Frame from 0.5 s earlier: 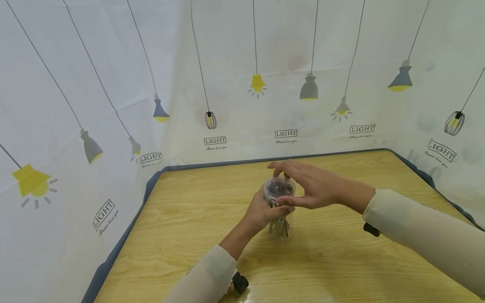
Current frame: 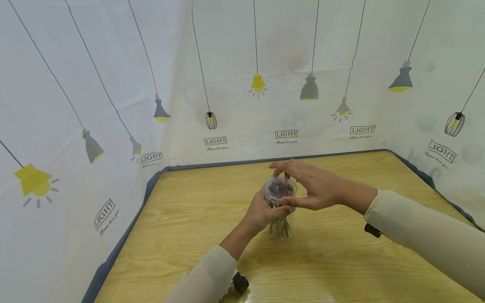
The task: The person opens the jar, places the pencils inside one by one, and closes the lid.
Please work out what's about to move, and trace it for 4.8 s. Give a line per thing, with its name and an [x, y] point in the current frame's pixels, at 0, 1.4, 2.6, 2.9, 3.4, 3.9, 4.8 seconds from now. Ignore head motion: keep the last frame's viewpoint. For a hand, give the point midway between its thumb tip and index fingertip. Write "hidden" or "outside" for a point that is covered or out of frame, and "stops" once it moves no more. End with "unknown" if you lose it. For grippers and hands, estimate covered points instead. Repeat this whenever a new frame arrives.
right hand: [274, 182] [272, 184] [265, 188] [265, 188] [264, 185] [267, 186] [271, 190]

